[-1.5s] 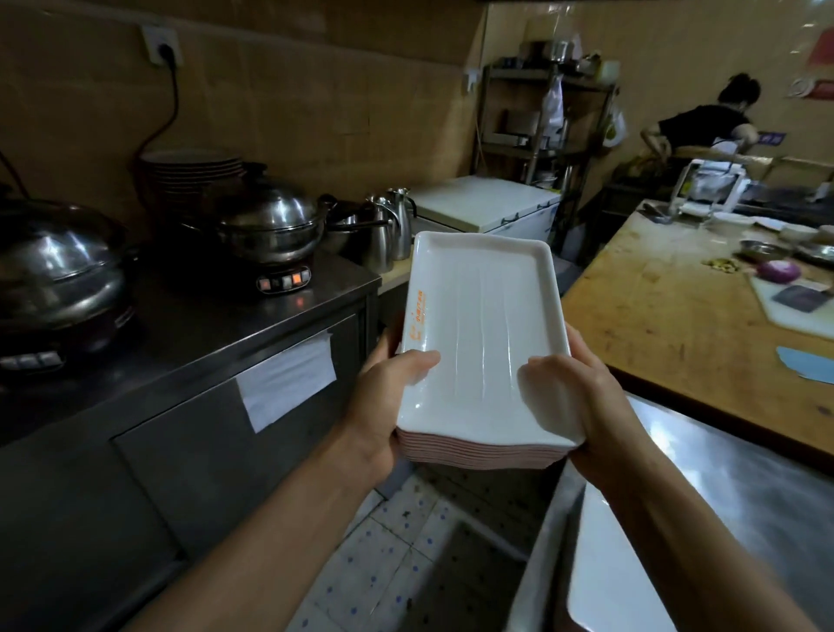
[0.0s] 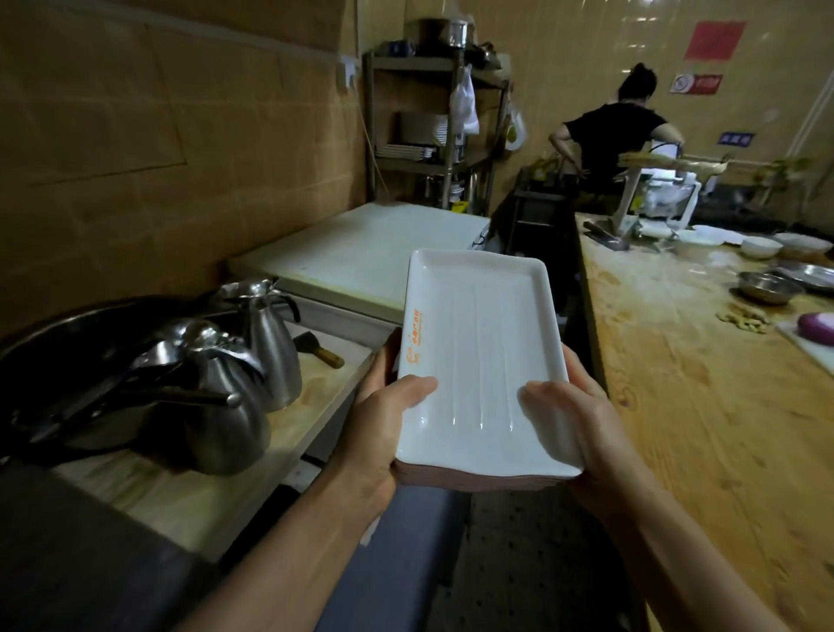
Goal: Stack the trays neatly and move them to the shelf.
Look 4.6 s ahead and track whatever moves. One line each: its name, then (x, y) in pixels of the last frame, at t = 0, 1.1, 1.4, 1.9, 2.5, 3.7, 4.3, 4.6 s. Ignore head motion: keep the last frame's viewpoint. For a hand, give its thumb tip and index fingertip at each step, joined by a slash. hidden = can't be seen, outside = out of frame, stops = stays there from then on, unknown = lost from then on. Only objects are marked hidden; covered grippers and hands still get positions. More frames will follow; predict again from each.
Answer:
stack of white rectangular trays with red undersides: (482, 365) (538, 200) (537, 190) (545, 171) (533, 162) (504, 144) (483, 136) (471, 133)
left hand: (437, 372)/(433, 324) (518, 202)/(516, 186) (521, 189)/(520, 177) (533, 171)/(532, 164) (523, 163)/(522, 156) (500, 146)/(494, 140) (479, 138)/(476, 133) (470, 133)/(466, 129)
right hand: (521, 384)/(519, 321) (553, 210)/(552, 193) (549, 194)/(550, 181) (555, 176)/(555, 164) (542, 168)/(540, 158) (510, 147)/(507, 140) (488, 138)/(483, 132) (475, 133)/(470, 128)

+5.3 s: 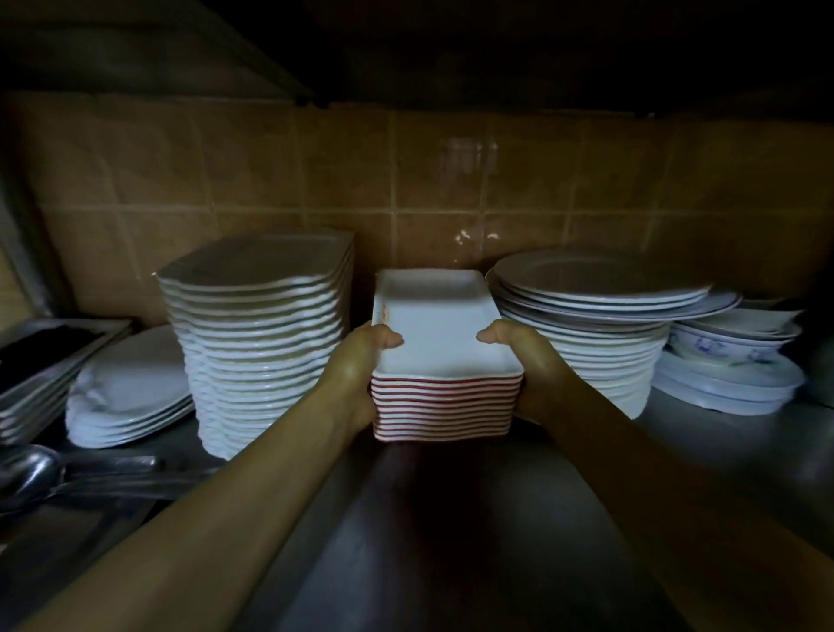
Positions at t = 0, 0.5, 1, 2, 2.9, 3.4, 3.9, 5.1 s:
stack of white rectangular trays with red undersides: (443, 347) (438, 357) (436, 357) (440, 359) (431, 358) (434, 356) (427, 340) (425, 332)
left hand: (396, 349)/(411, 331) (393, 365)/(408, 346) (397, 363)/(408, 353) (391, 375)/(402, 330) (395, 339)/(407, 336) (415, 436)/(400, 347) (400, 410)/(394, 332) (389, 365)/(396, 341)
right hand: (479, 342)/(465, 336) (470, 347)/(456, 350) (468, 345)/(457, 347) (481, 326)/(469, 322) (453, 418)/(453, 347) (447, 421)/(458, 344) (434, 403)/(446, 326) (458, 373)/(446, 326)

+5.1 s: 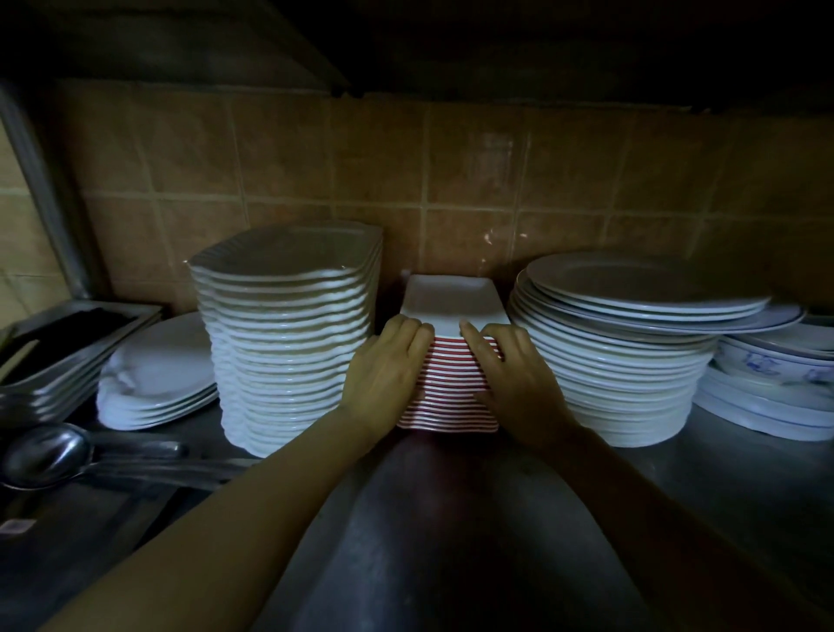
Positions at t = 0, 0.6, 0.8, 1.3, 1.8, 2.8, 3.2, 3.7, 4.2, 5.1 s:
left hand: (414, 365)/(422, 340) (409, 425)/(400, 333) (343, 459)/(334, 355) outside unknown
right hand: (485, 377)/(475, 328) (458, 438)/(461, 351) (401, 451)/(400, 348) outside unknown

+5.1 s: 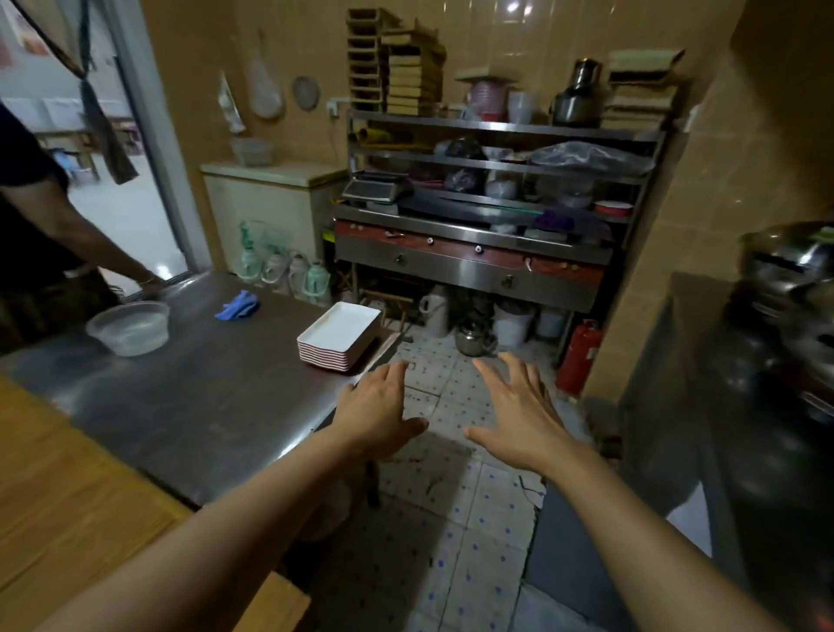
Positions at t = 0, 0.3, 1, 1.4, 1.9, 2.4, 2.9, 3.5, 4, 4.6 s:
stack of white rectangular trays with red undersides: (340, 334) (340, 334) (340, 334) (346, 333) (345, 339) (349, 344) (349, 343) (318, 310) (247, 300) (149, 499)
left hand: (429, 415)/(408, 352) (413, 345)/(394, 310) (346, 321)/(319, 310) (323, 329)/(301, 322) (317, 337)/(310, 342) (340, 343)/(322, 354) (340, 347)/(330, 329) (305, 320)/(284, 298) (249, 317)/(210, 296) (210, 529)/(106, 585)
right hand: (458, 421)/(476, 350) (432, 352)/(441, 302) (367, 325)/(378, 297) (353, 333)/(379, 315) (359, 339)/(372, 319) (368, 332)/(359, 320) (369, 340)/(360, 323) (339, 305)/(327, 284) (284, 294)/(261, 263) (224, 441)/(128, 417)

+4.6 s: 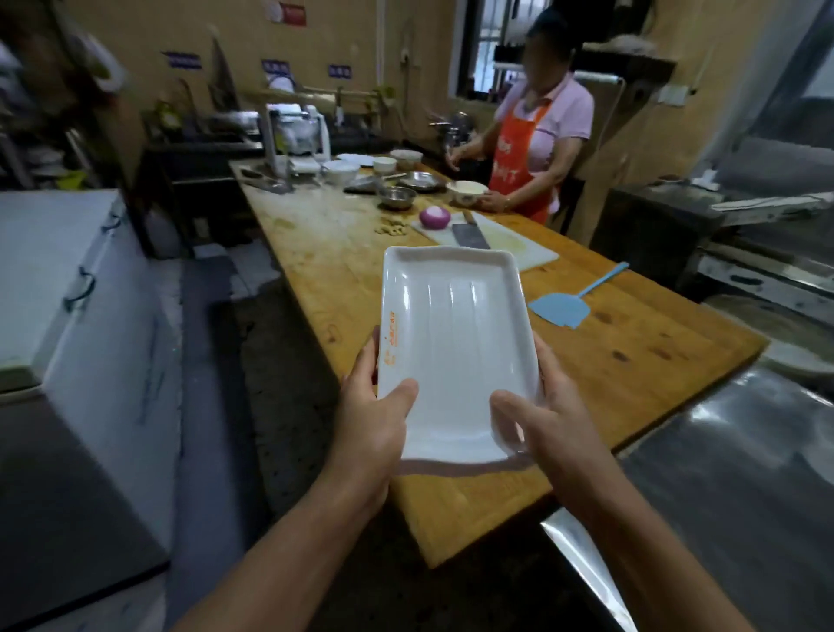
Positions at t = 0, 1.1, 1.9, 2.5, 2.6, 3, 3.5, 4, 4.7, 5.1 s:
stack of white rectangular trays with red undersides: (456, 354) (135, 194) (122, 142) (134, 118) (136, 110) (134, 106) (106, 92) (93, 80) (46, 70) (5, 61)
left hand: (412, 379)/(392, 324) (107, 208)/(93, 177) (102, 148)/(91, 129) (119, 123)/(110, 110) (123, 116)/(111, 105) (123, 112)/(113, 102) (96, 97)/(89, 86) (86, 86)/(78, 75) (40, 75)/(26, 65) outside
right hand: (490, 397)/(506, 321) (164, 207)/(160, 167) (141, 151)/(144, 126) (149, 125)/(148, 104) (152, 118)/(149, 98) (149, 113)/(144, 94) (122, 100)/(114, 83) (107, 86)/(101, 72) (60, 76)/(48, 61) (16, 65)/(4, 54)

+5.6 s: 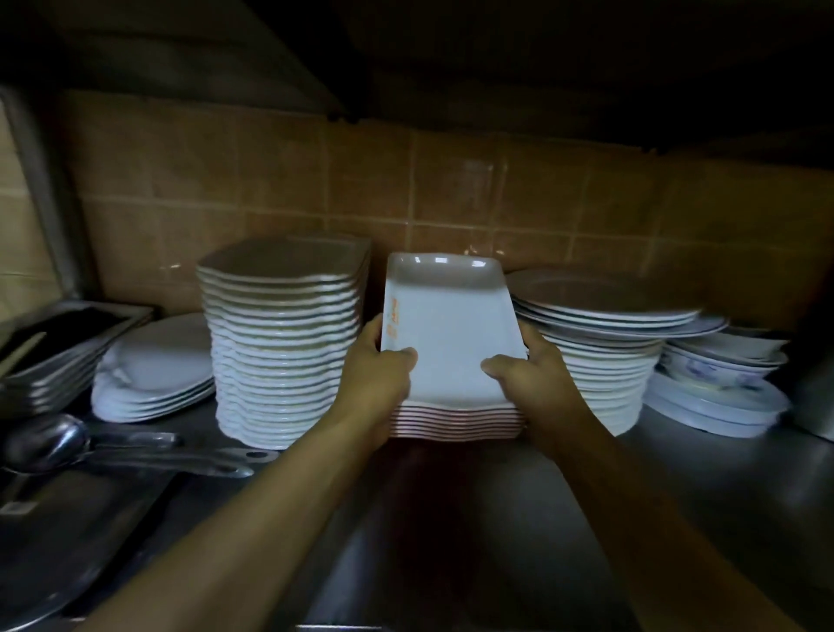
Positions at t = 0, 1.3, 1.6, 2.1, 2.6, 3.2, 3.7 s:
stack of white rectangular trays with red undersides: (450, 339) (457, 334) (455, 332) (458, 328) (452, 293) (443, 297) (443, 293)
left hand: (411, 358)/(404, 317) (420, 345)/(407, 315) (425, 333)/(416, 317) (442, 414)/(441, 303) (418, 357)/(422, 300) (414, 372)/(414, 309) (409, 367)/(413, 303)
right hand: (484, 367)/(484, 327) (470, 423)/(474, 359) (475, 405)/(479, 363) (479, 385)/(494, 333) (476, 356)/(477, 292) (461, 355)/(463, 282) (467, 338)/(464, 282)

